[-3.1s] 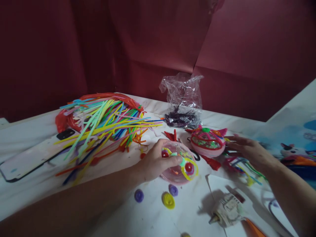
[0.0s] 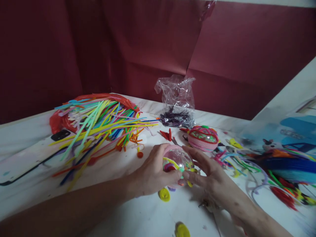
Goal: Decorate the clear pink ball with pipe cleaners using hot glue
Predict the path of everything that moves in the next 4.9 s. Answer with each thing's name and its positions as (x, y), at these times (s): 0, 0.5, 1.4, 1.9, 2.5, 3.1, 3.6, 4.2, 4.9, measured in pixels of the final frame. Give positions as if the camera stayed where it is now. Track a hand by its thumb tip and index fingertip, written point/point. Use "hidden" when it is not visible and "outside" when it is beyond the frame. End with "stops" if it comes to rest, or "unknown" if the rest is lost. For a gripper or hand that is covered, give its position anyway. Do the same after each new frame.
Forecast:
clear pink ball with yellow trim: (176, 165) (176, 165) (177, 165) (173, 161) (165, 149) (167, 149) (169, 151) (170, 153) (168, 151)
purple pipe cleaner coil: (171, 188) (171, 188) (171, 188) (171, 188) (171, 184) (197, 170) (204, 158) (177, 157) (192, 161)
left hand: (180, 173)/(176, 149) (179, 171)/(175, 148) (179, 170)/(177, 148) (175, 158)/(169, 144) (168, 145)/(161, 138) (169, 146)/(162, 135) (170, 150)/(163, 137) (173, 154)/(166, 139) (169, 150)/(162, 138)
right hand: (181, 168)/(181, 149) (190, 164)/(185, 146) (184, 169)/(182, 149) (197, 182)/(194, 182) (182, 195)/(173, 191) (189, 175)/(186, 180) (203, 155)/(206, 161) (179, 155)/(179, 158) (194, 158)/(196, 162)

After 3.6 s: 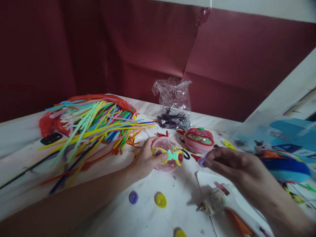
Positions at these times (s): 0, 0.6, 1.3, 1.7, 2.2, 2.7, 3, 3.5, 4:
purple pipe cleaner coil: (202, 162) (175, 160) (190, 165) (188, 168) (185, 172) stops
yellow pipe cleaner coil: (180, 234) (180, 234) (180, 234) (180, 234) (180, 234) (180, 234) (180, 234) outside (185, 207)
left hand: (168, 153)/(161, 140) (171, 158)/(164, 142) (166, 154)/(160, 141) (169, 157)/(162, 141) (170, 161)/(164, 141) (173, 162)/(164, 142) (170, 160)/(161, 140) stops
right hand: (201, 159)/(204, 165) (177, 159)/(177, 162) (191, 162)/(193, 166) (179, 153)/(178, 144) (175, 160)/(175, 148) (173, 160)/(176, 152) (178, 159)/(177, 147) (186, 233)/(181, 233) (177, 209)/(182, 210)

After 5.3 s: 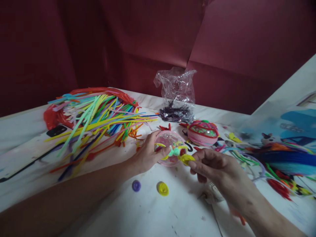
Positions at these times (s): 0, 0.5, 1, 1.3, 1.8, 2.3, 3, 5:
yellow pipe cleaner coil: (187, 159) (177, 154) (176, 154) (176, 155) (175, 156) (174, 157) (174, 154) (169, 185)
left hand: (171, 146)/(164, 132) (170, 147)/(163, 131) (171, 148)/(164, 132) (174, 155)/(164, 133) (173, 156)/(166, 133) (173, 159)/(164, 131) (174, 162)/(168, 131) (176, 159)/(162, 130)
right hand: (184, 162)/(191, 169) (178, 154)/(181, 160) (179, 154)/(181, 159) (179, 155)/(180, 160) (179, 155)/(179, 160) (176, 157)/(177, 162) (177, 153)/(177, 154) unknown

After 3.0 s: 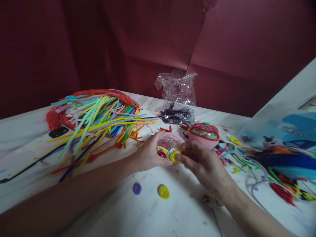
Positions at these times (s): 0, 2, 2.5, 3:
yellow pipe cleaner coil: (175, 157) (170, 188) stops

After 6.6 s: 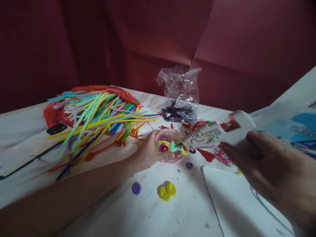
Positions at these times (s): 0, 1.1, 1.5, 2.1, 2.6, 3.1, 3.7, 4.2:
yellow pipe cleaner coil: (171, 189) (171, 189) (171, 189) (171, 189) (171, 189) (171, 196) (187, 171) (191, 158)
white hot glue gun: (222, 133) (224, 132) (226, 132) (240, 167) (234, 198) (228, 201) stops
left hand: (174, 156)/(165, 132) (173, 155)/(165, 133) (173, 154)/(164, 133) (172, 146)/(162, 134) (173, 150)/(163, 136) (173, 153)/(164, 134) stops
right hand: (227, 145)/(251, 157) (229, 144)/(256, 159) (231, 144)/(257, 158) (244, 164)/(265, 176) (232, 184)/(228, 191) (179, 189)/(175, 194) (187, 171)/(188, 170) (192, 156)/(197, 160)

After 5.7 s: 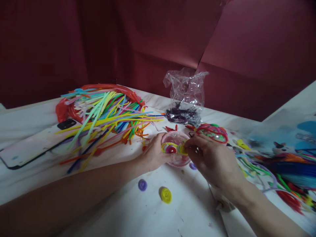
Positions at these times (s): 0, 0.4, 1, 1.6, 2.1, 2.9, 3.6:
yellow pipe cleaner coil: (182, 149) (182, 149) (182, 152) (182, 147) (187, 152) (188, 155) (185, 154)
right hand: (190, 148)/(185, 149) (186, 148)/(186, 149) (186, 148)/(186, 151) (207, 154)/(196, 151) (197, 152)/(191, 149) (197, 154)/(193, 156) (192, 155)/(186, 158)

